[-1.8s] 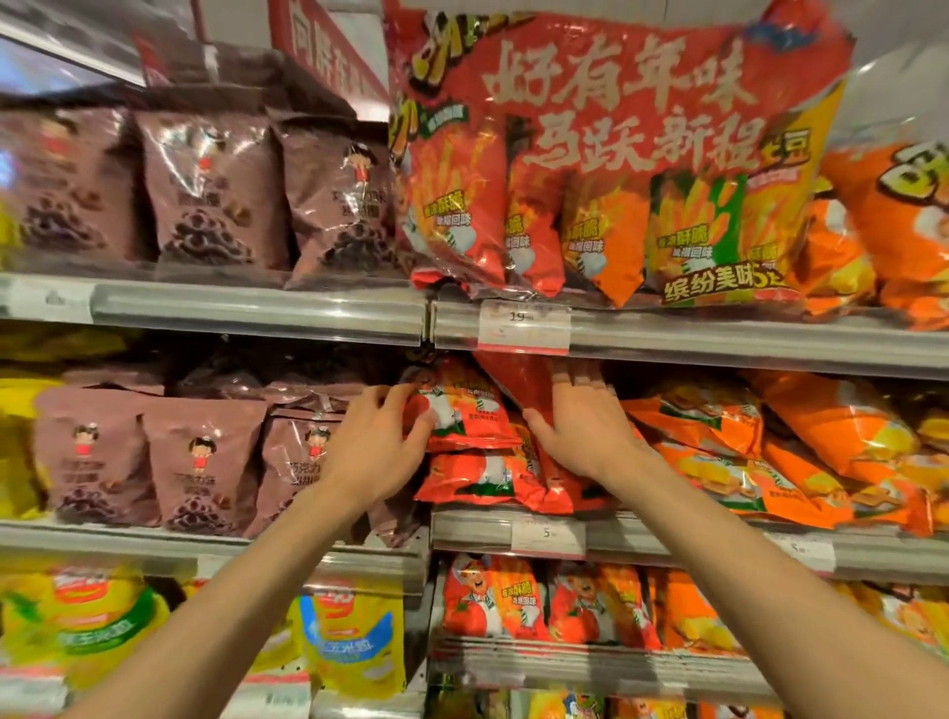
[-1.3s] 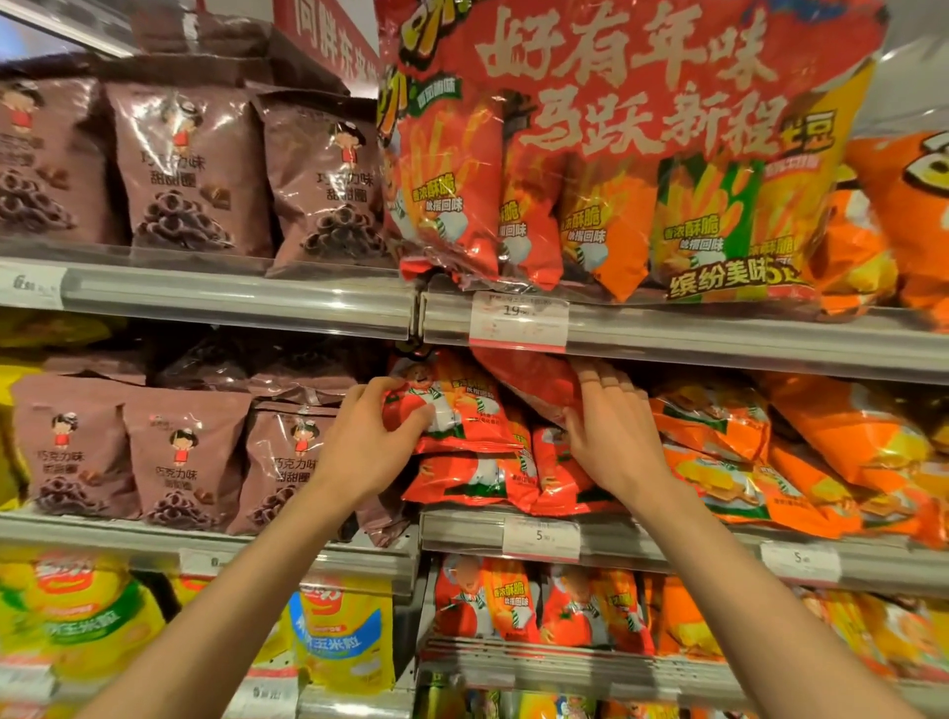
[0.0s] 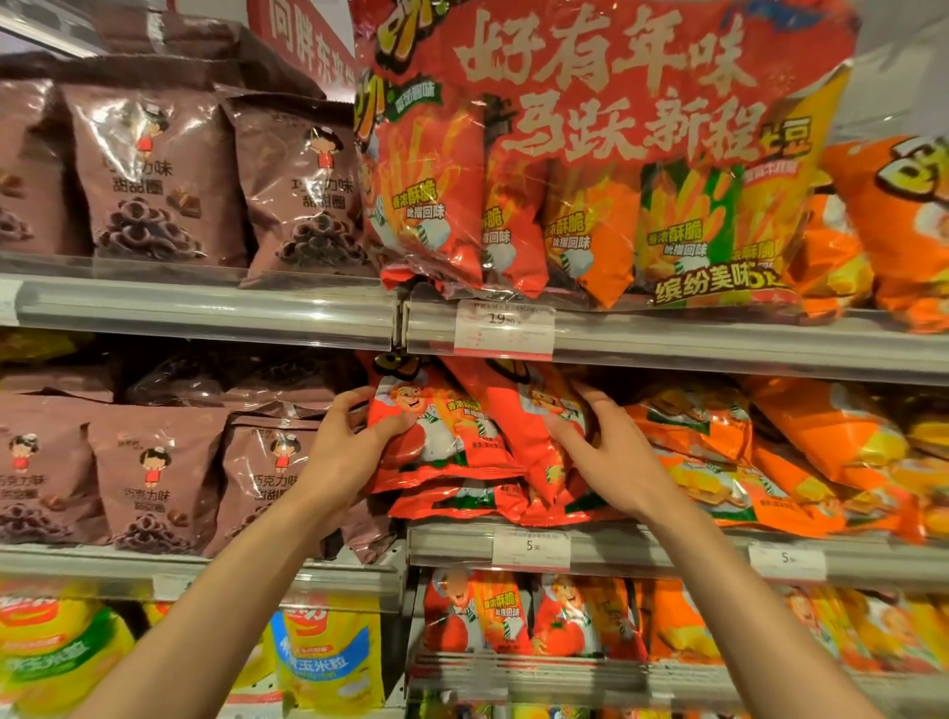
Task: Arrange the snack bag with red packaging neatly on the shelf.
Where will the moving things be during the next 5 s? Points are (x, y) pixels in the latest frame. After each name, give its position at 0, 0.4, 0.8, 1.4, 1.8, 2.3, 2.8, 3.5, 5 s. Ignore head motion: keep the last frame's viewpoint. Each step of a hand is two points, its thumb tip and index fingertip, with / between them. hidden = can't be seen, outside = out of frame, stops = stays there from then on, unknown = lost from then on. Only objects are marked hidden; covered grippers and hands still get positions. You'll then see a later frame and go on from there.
red tomato-flavor snack bag: (430, 427) (419, 426) (418, 430) (428, 431) (413, 437) (389, 469) (338, 462) (321, 464) (311, 464)
red tomato-flavor snack bag: (526, 415) (512, 418) (519, 417) (553, 420) (582, 428) (582, 428) (615, 419) (572, 421) (572, 421)
red tomato-flavor snack bag: (452, 500) (452, 500) (452, 500) (452, 500) (452, 500) (452, 500) (452, 500) (427, 461) (443, 427)
left hand: (410, 410)/(378, 383) (390, 411)/(364, 380) (382, 409)/(359, 378) (386, 409)/(369, 381) (374, 438)/(362, 401) (359, 430)/(333, 383) (313, 427)/(286, 382) (295, 436)/(269, 387) (280, 436)/(259, 390)
right hand: (549, 416)/(568, 387) (531, 403)/(562, 392) (546, 384)/(581, 388) (576, 400)/(620, 390) (451, 422)/(492, 385) (432, 445)/(455, 404) (525, 438)/(526, 399) (429, 426)/(484, 416) (433, 414)/(460, 429)

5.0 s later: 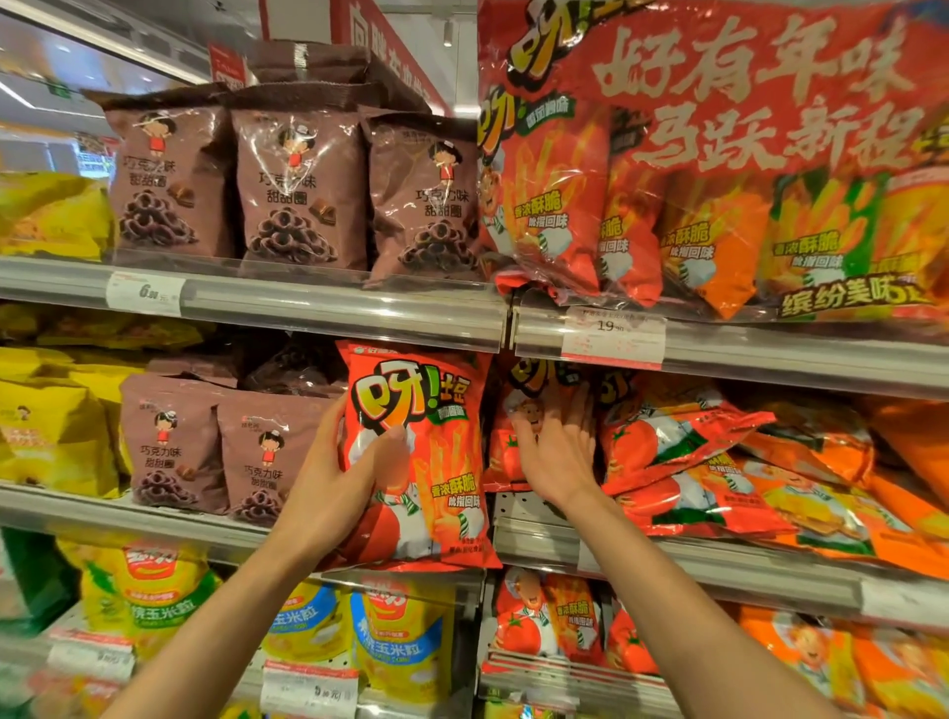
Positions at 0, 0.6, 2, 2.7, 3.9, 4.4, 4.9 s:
red tomato-flavor snack bag: (418, 457) (541, 456) (565, 441) (592, 434) stops
red tomato-flavor snack bag: (670, 430) (703, 425) (694, 423) (675, 433) (687, 436) (714, 438) (744, 484)
red tomato-flavor snack bag: (534, 430) (595, 464) hidden hidden hidden hidden hidden
left hand: (397, 428)/(375, 384) (520, 429)/(490, 385) (548, 447)/(513, 392) (562, 506)/(558, 490) (633, 443)/(613, 412) (639, 414)/(620, 407) (719, 458)/(640, 416)
right hand: (522, 417)/(544, 433) (620, 467)/(638, 444) (594, 479)/(615, 444) (782, 577)/(774, 567) (702, 390)/(727, 394) (763, 423)/(746, 422) (823, 446)/(772, 469)

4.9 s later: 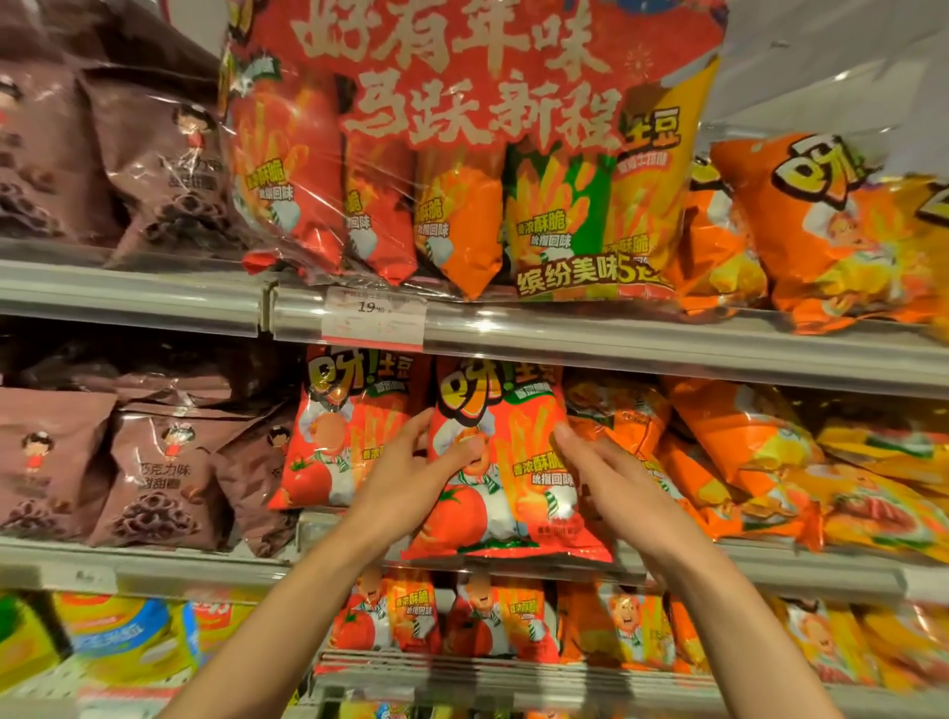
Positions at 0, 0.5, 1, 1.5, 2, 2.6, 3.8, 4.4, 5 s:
red tomato-flavor snack bag: (501, 463) (451, 476) (386, 465) (381, 462) (357, 461) (352, 461) (391, 476) (468, 432) (464, 436)
red tomato-flavor snack bag: (481, 488) (481, 488) (481, 488) (481, 488) (485, 459) (472, 419) (487, 420) hidden hidden
orange snack bag: (620, 412) (620, 412) (633, 418) (655, 424) (636, 419) stops
left hand: (487, 439)/(443, 401) (420, 441)/(396, 397) (360, 429)/(327, 384) (358, 431)/(322, 387) (324, 429)/(294, 385) (318, 428)/(292, 386) (365, 449)/(325, 401) (372, 448)/(354, 407) (373, 462)/(355, 412)
right hand: (561, 421)/(544, 447) (517, 463)/(504, 470) (532, 423)/(528, 416) (518, 429)/(541, 418) (490, 418)/(535, 402) (487, 397)/(514, 382) (485, 415)/(500, 394) (496, 397)/(540, 369) (479, 418)/(534, 378)

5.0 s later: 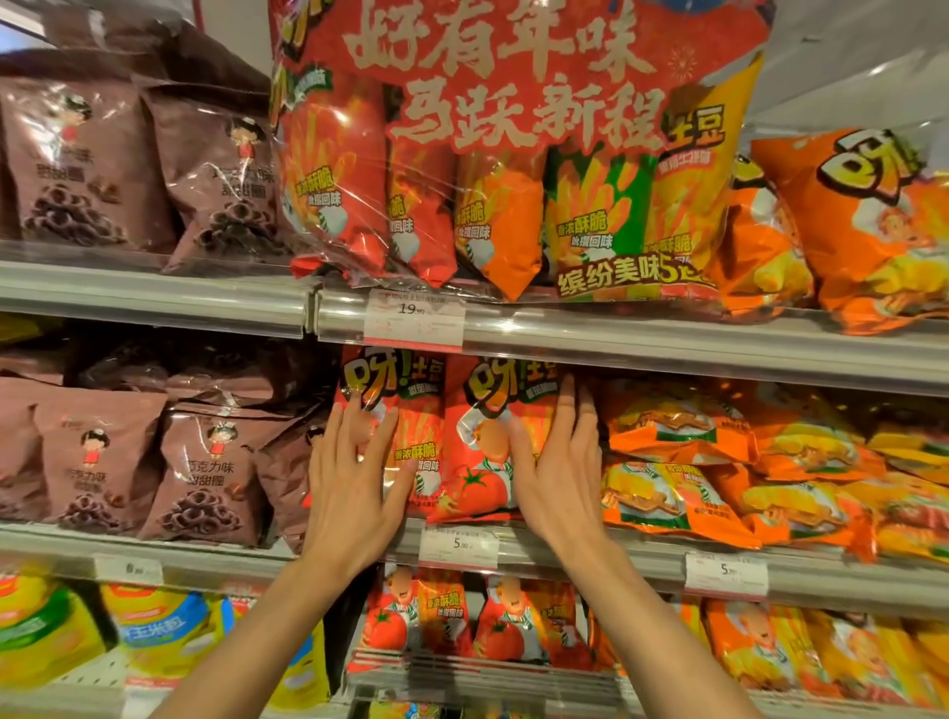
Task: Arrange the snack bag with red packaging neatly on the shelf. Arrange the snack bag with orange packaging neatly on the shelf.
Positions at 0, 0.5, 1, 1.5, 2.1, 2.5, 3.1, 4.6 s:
orange snack bag: (676, 422) (676, 422) (676, 422) (676, 422) (676, 422) (676, 422) (673, 429) (539, 473)
orange snack bag: (667, 498) (667, 498) (667, 498) (667, 498) (667, 498) (667, 498) (667, 498) (632, 479)
left hand: (409, 462)/(391, 413) (409, 457)/(391, 405) (392, 462)/(382, 418) (460, 559)/(455, 529) (659, 566)/(640, 535) (664, 479)/(639, 462) (651, 418)/(618, 405) (522, 417)/(472, 389)
right hand: (515, 419)/(569, 380) (463, 442)/(519, 395) (480, 460)/(512, 409) (614, 597)/(617, 569) (826, 618)/(817, 602) (840, 558)/(821, 549) (764, 455)/(757, 429) (623, 439)/(672, 427)

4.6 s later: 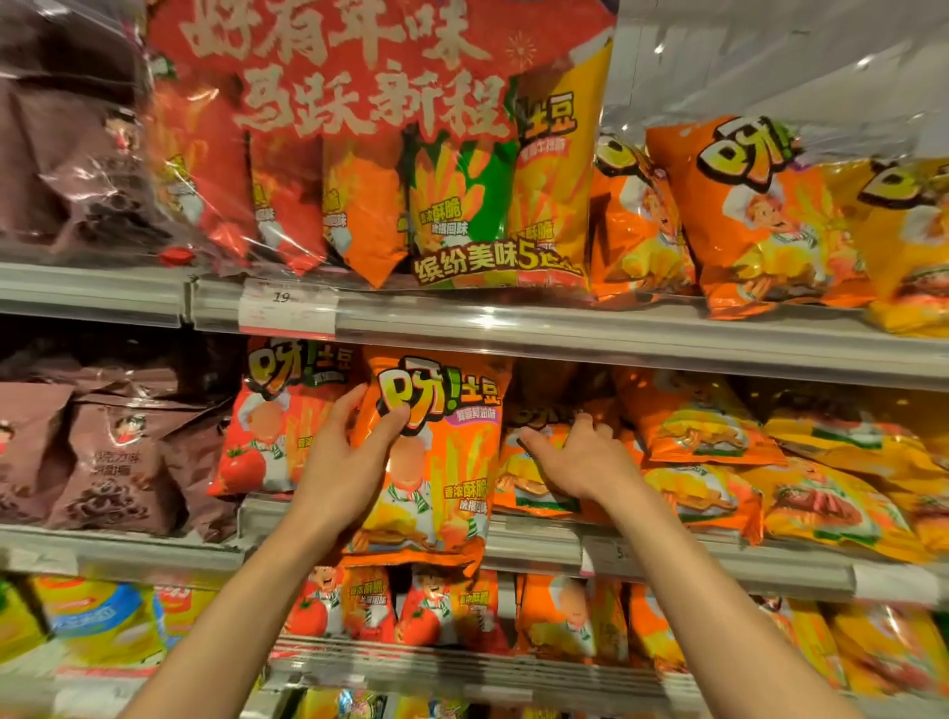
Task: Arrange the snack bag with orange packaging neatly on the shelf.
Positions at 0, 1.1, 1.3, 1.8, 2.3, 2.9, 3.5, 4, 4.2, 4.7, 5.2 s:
orange snack bag: (430, 460) (400, 451) (404, 452) (420, 455) (452, 465) (530, 438) (548, 434) stops
orange snack bag: (543, 467) (530, 429) (526, 420) (533, 421) (555, 417) hidden hidden hidden hidden hidden hidden
left hand: (403, 404)/(366, 377) (367, 388)/(337, 368) (374, 389)/(345, 373) (387, 396)/(356, 374) (423, 412)/(390, 383) (455, 435)/(442, 400) (454, 467)/(432, 416) (461, 483)/(453, 448) (485, 525)/(476, 496) (648, 557)/(628, 533) (719, 484)/(706, 459)
right hand: (523, 426)/(583, 415) (528, 418)/(577, 388) (516, 415)/(565, 403) (528, 424)/(571, 402) (551, 404)/(568, 387) (573, 407)/(599, 386) (494, 461)/(536, 409) (562, 497)/(579, 458) (616, 568)/(628, 540) (808, 613)/(804, 587) (868, 547)/(855, 528)

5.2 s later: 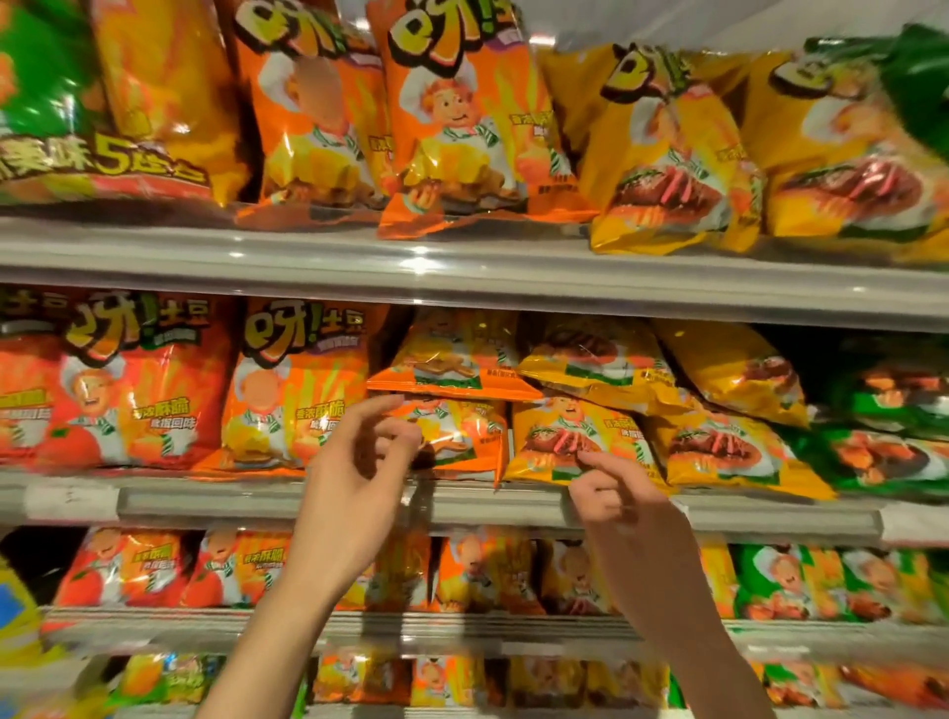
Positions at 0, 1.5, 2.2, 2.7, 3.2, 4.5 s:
orange snack bag: (457, 357) (455, 397) (315, 428) (289, 415) stops
orange snack bag: (452, 434) (452, 434) (452, 434) (432, 413) (440, 396) (431, 369)
left hand: (414, 429)/(410, 402) (397, 442)/(387, 364) (252, 380)/(248, 350) (217, 363)/(211, 330) stops
right hand: (578, 486)/(569, 467) (477, 364)/(526, 351) (339, 441)/(371, 388) (392, 375)/(477, 369) (414, 384)/(466, 369) (412, 370)/(472, 359)

